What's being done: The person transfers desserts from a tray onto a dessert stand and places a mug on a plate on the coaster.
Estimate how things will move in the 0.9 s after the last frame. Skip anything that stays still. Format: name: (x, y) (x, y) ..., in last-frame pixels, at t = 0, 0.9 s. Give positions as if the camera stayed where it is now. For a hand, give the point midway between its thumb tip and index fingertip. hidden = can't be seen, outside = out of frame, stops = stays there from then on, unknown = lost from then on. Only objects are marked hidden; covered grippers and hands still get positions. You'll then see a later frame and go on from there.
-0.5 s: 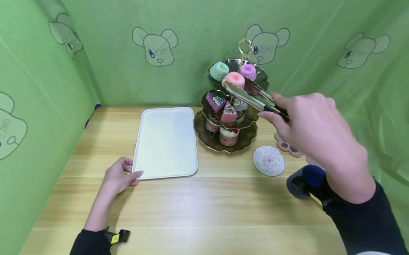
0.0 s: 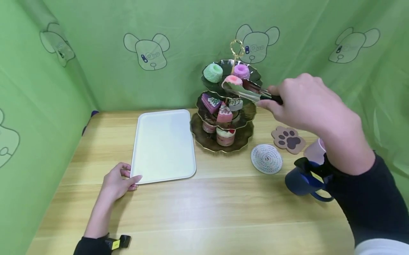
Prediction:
metal tongs with black handle: (254, 93) (249, 100)
right hand: (261, 99) (256, 107)

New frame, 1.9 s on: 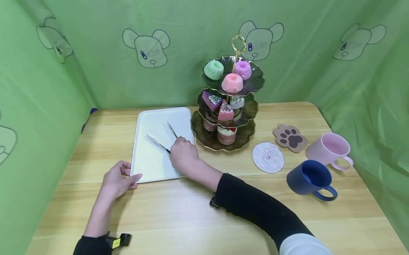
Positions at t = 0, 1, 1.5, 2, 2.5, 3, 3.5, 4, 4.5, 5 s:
metal tongs with black handle: (168, 142) (176, 150) stops
round white woven coaster: (268, 157) (267, 159) (260, 166) (225, 176) (219, 182) stops
dark blue mug: (309, 178) (309, 178) (309, 178) (309, 178) (309, 178) (309, 178) (309, 178) (310, 178) (256, 167) (220, 172)
left hand: (138, 171) (151, 169) (199, 175) (213, 172) (214, 185) (214, 186) (181, 181) (169, 178) (156, 166) (133, 156)
right hand: (177, 149) (261, 147) (260, 157) (235, 165) (227, 174) (235, 174) (348, 173) (332, 193) (280, 179) (242, 179)

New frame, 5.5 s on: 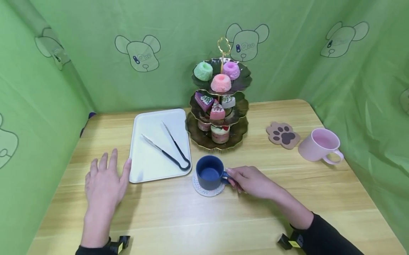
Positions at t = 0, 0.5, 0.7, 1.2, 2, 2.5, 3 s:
brown paw-shaped coaster: (282, 135) (282, 135) (280, 133) (279, 135) (251, 172) stops
left hand: (124, 155) (128, 153) (134, 153) (142, 154) (143, 153) (143, 153) (140, 155)
right hand: (231, 178) (257, 139) (276, 127) (278, 131) (257, 163) (258, 164) unknown

